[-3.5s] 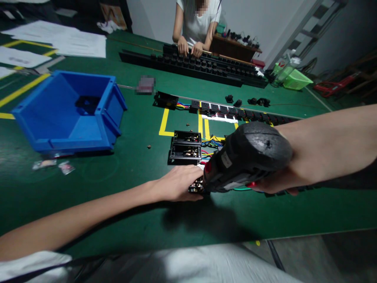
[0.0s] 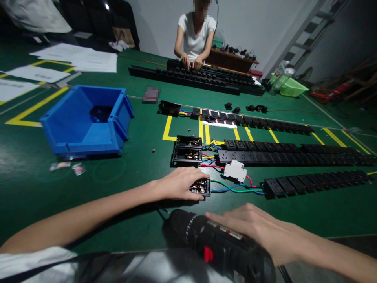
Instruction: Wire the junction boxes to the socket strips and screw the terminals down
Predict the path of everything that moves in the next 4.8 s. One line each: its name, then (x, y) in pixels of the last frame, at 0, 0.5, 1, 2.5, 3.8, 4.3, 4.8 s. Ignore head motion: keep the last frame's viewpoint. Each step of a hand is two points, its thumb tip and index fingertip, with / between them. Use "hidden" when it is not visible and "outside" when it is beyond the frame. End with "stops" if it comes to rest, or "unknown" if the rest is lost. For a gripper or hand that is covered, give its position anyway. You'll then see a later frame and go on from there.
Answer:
black cordless drill: (223, 248) (206, 241) (178, 232) (161, 216) stops
left hand: (203, 198)/(210, 178) (203, 198)/(209, 178) (200, 196)/(210, 177) (202, 194)/(210, 174) (210, 198)/(211, 179) stops
right hand: (234, 258)/(207, 216) (212, 239)/(193, 212) (188, 222)/(173, 203) (203, 222)/(190, 211) (212, 180)/(211, 180) (218, 177)/(214, 174) (220, 180)/(214, 177)

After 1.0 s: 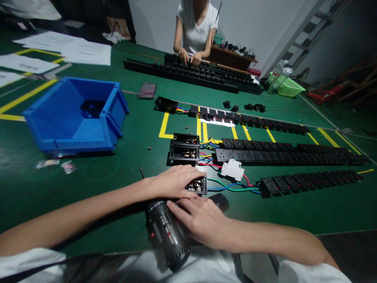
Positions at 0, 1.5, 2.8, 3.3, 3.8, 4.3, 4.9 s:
black cordless drill: (174, 232) (156, 216) stops
yellow wire: hidden hidden hidden (209, 171) (211, 175) (210, 176) (211, 180)
left hand: (197, 196)/(207, 175) (199, 193)/(207, 173) (207, 197)/(208, 178) (208, 195)/(207, 176) stops
right hand: (184, 222)/(169, 203) (200, 221)/(187, 211) (209, 179)/(208, 179) (215, 176)/(211, 173) (217, 179)/(211, 176) (214, 179)/(211, 177) (213, 182)/(210, 180)

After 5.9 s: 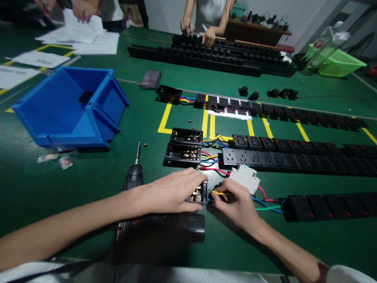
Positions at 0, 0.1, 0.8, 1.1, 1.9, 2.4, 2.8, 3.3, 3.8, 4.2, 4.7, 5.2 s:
yellow wire: (218, 193) (217, 192) (210, 189) (210, 190) (213, 191) (215, 192) (212, 192) (212, 193) (213, 194) stops
left hand: (201, 208)/(209, 184) (201, 208)/(209, 183) (202, 206)/(208, 179) (191, 205)/(195, 184) (197, 207)/(197, 186) (198, 206)/(199, 185) (199, 207)/(199, 186) (199, 208)/(198, 186) (199, 209)/(200, 185) (200, 212)/(202, 184) (151, 145)/(149, 136) (151, 144)/(153, 140)
right hand: (214, 193)/(219, 197) (214, 192)/(217, 195) (214, 193)/(209, 188) (215, 194)/(211, 192) (216, 195)/(213, 191) (220, 196)/(221, 197) stops

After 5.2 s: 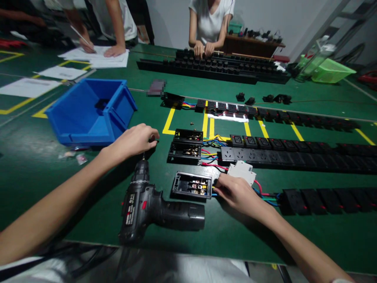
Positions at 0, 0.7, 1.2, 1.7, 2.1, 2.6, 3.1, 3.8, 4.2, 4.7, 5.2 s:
open black junction box: (192, 186) (195, 188) (196, 187) (197, 189) (194, 183) (194, 184) (197, 186) (198, 190) stops
small brass screw: (151, 139) (198, 182) (200, 182) (202, 182) (203, 182) (203, 184) (205, 183) hidden hidden hidden hidden
left hand: (157, 142)/(158, 140) (202, 186)/(202, 184) (203, 188)/(207, 186) (206, 185)/(202, 188) (201, 188)/(204, 179) (196, 197)/(205, 188) (199, 197)/(207, 185) (198, 198)/(203, 189) stops

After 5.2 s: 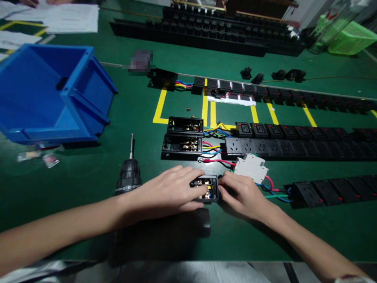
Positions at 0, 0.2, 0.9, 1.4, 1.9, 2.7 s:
yellow wire: (217, 187) (217, 187) (215, 187) (209, 187) stops
left hand: (201, 204)/(204, 190) (201, 203)/(205, 189) (201, 204)/(205, 189) (202, 208)/(205, 191) (198, 207)/(211, 183) (197, 208)/(207, 178)
right hand: (220, 189)/(220, 189) (219, 189)/(221, 190) (222, 186)/(222, 187) (222, 205)/(216, 199) (139, 258)/(133, 228) (129, 279)/(112, 246)

